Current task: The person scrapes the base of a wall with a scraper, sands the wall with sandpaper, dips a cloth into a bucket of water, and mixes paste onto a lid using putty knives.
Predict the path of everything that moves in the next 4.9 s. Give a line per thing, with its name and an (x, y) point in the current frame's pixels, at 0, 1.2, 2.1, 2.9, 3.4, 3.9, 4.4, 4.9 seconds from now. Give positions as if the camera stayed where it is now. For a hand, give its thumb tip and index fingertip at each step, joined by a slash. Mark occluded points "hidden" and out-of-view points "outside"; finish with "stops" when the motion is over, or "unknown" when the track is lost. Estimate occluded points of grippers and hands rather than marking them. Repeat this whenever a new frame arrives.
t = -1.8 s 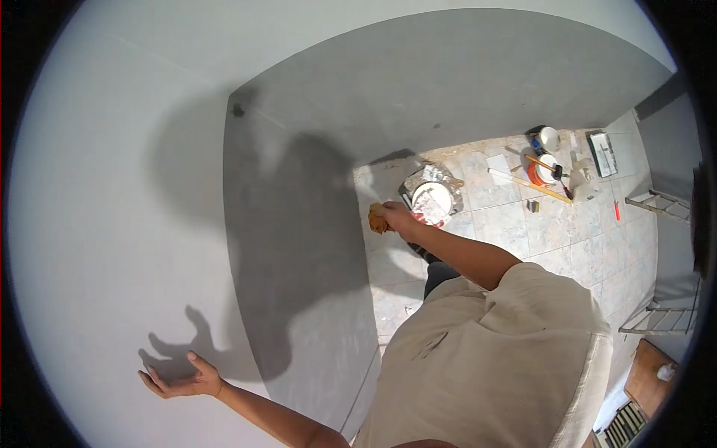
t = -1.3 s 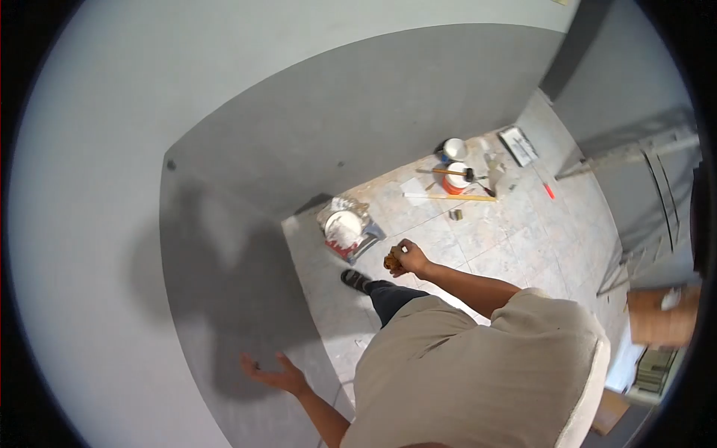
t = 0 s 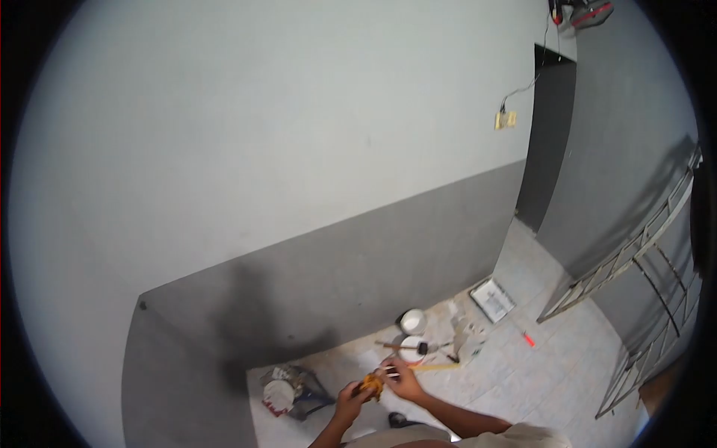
orange cloth: (371, 386) outside hidden hidden hidden hidden hidden hidden
left hand: (370, 389)/(369, 384) outside unknown
right hand: (379, 373)/(383, 367) outside unknown

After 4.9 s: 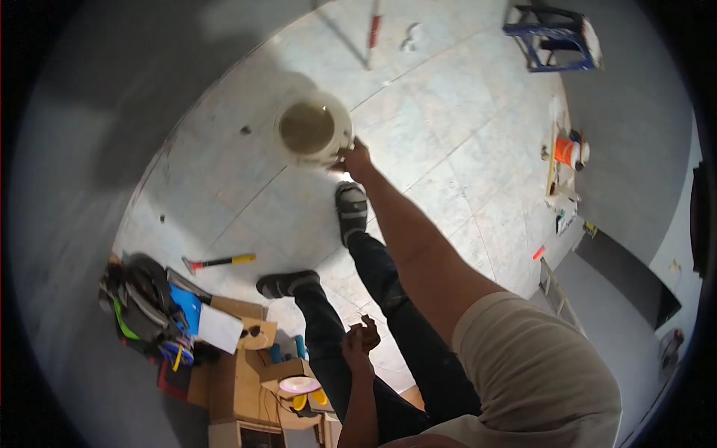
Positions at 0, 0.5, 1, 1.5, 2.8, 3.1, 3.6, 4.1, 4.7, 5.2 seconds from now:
orange cloth: (367, 334) (391, 318) (345, 361) (494, 274) (572, 245) (573, 236) (573, 192) (577, 170) stops
translucent water bucket: (313, 129) (458, 208) (504, 273) (525, 271) (593, 200) (585, 180) (582, 174) stops
clear plastic bottle: hidden hidden hidden (567, 191) (567, 191) (567, 191) (567, 191) (570, 193) (582, 183) (581, 184)
left hand: (358, 331)/(359, 327) (412, 332)/(409, 323) (381, 366)/(377, 364) (542, 274)/(534, 274) (589, 238)/(587, 236) (589, 231)/(586, 228) (596, 199)/(594, 194) (588, 205)/(588, 198) (577, 227)/(573, 223) (575, 228)/(571, 224)
right hand: (337, 153)/(341, 132) (468, 235)/(470, 224) (499, 291)/(497, 286) (525, 290)/(519, 284) (595, 211)/(592, 209) (588, 191)/(585, 189) (584, 191)/(581, 190) (582, 200)/(582, 200) (591, 187)/(593, 186) (589, 189)/(591, 188)

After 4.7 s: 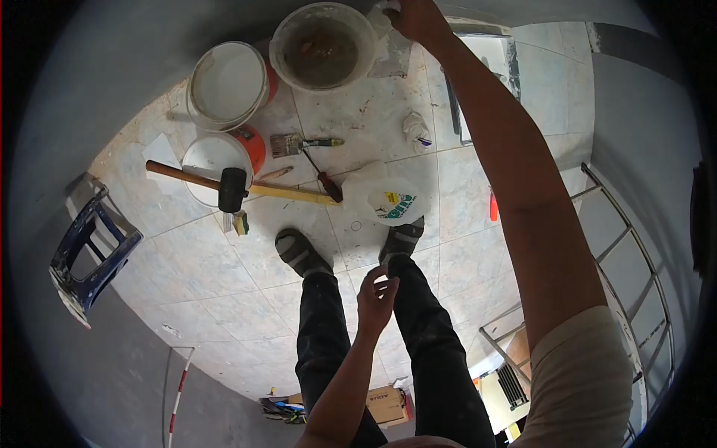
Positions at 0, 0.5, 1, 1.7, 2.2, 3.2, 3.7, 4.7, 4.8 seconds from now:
clear plastic bottle: (381, 20) (384, 28) (369, 18) (348, 7) (348, 7) (348, 7) (348, 7) hidden hidden
paint tray: (491, 73) (491, 73) (491, 73) (491, 73) (470, 98) (477, 124) (338, 154) (294, 130) (289, 123)
paint roller with red handle: (493, 202) (493, 202) (493, 202) (510, 158) (540, 189) (530, 240) (373, 351) (200, 370) (188, 368)
left hand: (397, 280)/(385, 267) (402, 278)/(391, 266) (399, 281)/(391, 270) (481, 188)/(473, 175) (465, 108)/(457, 114) (424, 137)/(420, 147) (244, 224)/(267, 233) (230, 212)/(255, 235) (229, 211)/(253, 236)
right hand: (384, 13)/outside (381, 35)/(392, 11) (449, 168)/(459, 165) (489, 193)/(500, 192) (489, 205)/(494, 204) (472, 293)/(477, 287) (428, 377)/(438, 371) outside/(408, 446) outside

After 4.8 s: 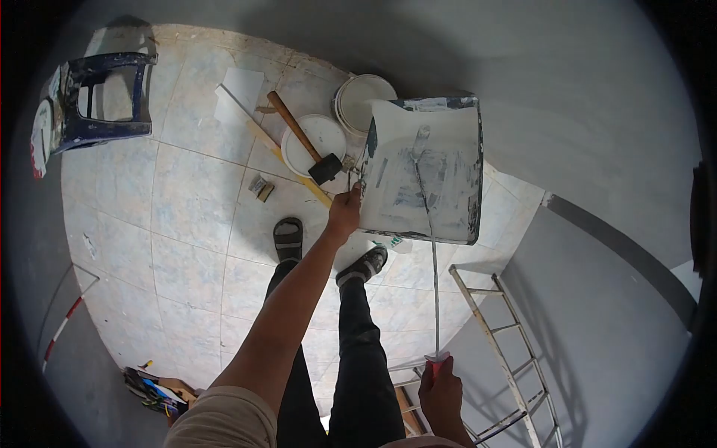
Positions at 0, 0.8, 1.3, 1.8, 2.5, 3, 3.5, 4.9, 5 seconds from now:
paint tray: (421, 169) (424, 166) (422, 164) (419, 161) (420, 163) (423, 157) (418, 168) (413, 182) (420, 189)
paint roller with red handle: (434, 252) (425, 258) (405, 260) (385, 267) (366, 267) (360, 265) (393, 268) (442, 289) (443, 291)
left hand: (358, 185)/(358, 209) (357, 181)/(358, 205) (351, 179)/(351, 207) (350, 186)/(349, 209) (349, 195)/(353, 199) (350, 207)/(356, 200) (342, 198)/(344, 189) (369, 218)/(361, 219) (378, 228)/(370, 227)
right hand: (427, 368)/(443, 362) (442, 385)/(462, 377) (430, 393)/(452, 387) (416, 403)/(442, 399) (406, 407)/(434, 404) (404, 408)/(434, 403) (420, 384)/(441, 378) (438, 360)/(435, 363) (437, 363)/(433, 366)

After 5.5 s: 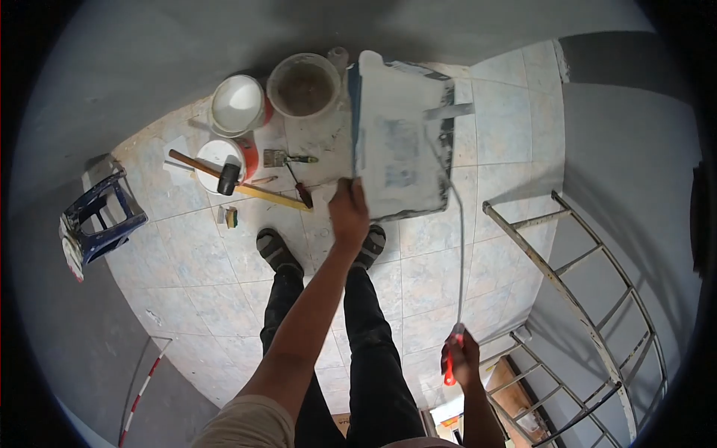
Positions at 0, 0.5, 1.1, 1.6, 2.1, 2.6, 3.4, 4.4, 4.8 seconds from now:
paint tray: (401, 139) (457, 132) (422, 129) stops
paint roller with red handle: (462, 241) (481, 200) (448, 173) (436, 162) (430, 168) stops
white printed plastic bag: (343, 208) (343, 208) (343, 208) (343, 208) (343, 206) (324, 198) (326, 205) (337, 210) (340, 209)
left hand: (358, 180)/(356, 187) (435, 147)/(433, 155) (398, 139)/(394, 144) (404, 235)/(399, 225) (326, 218)/(323, 193) (318, 218)/(325, 209) (325, 207)/(322, 207) (327, 206)/(326, 201) (332, 208)/(335, 197)
right hand: (451, 338)/(449, 339) (478, 251)/(468, 265) (450, 195)/(446, 210) (434, 188)/(444, 183) (363, 217)/(362, 195) (336, 206)/(328, 193) (334, 216)/(333, 200) (328, 234)/(331, 229) (328, 237)/(329, 233)

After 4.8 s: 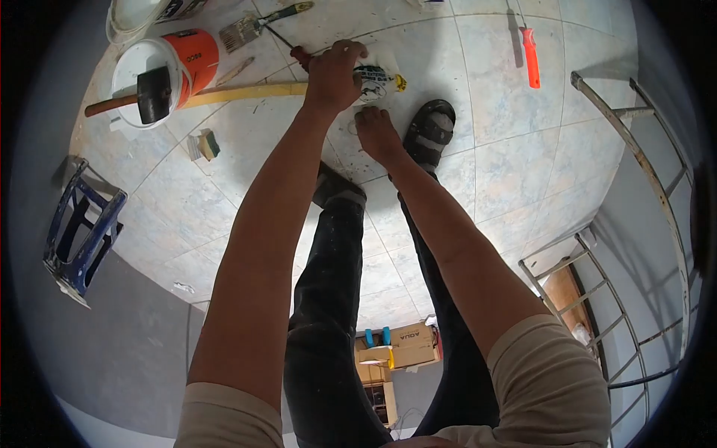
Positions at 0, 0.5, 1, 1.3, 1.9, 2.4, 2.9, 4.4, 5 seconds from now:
white printed plastic bag: (375, 76) (378, 76) (376, 69) (378, 66) (390, 90) (383, 115) (360, 62) (332, 46) (332, 46)
red and black screwdriver: (297, 52) (297, 52) (297, 52) (297, 52) (297, 52) (297, 52) (297, 52) (119, 67) (113, 96)
left hand: (360, 77)/(361, 56) (373, 106)/(366, 68) (361, 92)/(368, 59) (364, 85)/(368, 55) (379, 111)/(386, 68) (373, 135)/(353, 105) (358, 78)/(330, 66) (377, 229)/(356, 212) (322, 192)/(304, 177)
right hand: (363, 128)/(363, 121) (365, 243)/(354, 225) (499, 394)/(486, 398) (445, 113)/(460, 83) (398, 115)/(388, 54) (399, 117)/(384, 83) (364, 114)/(374, 109) (133, 63)/(127, 55) (104, 91)/(102, 72)

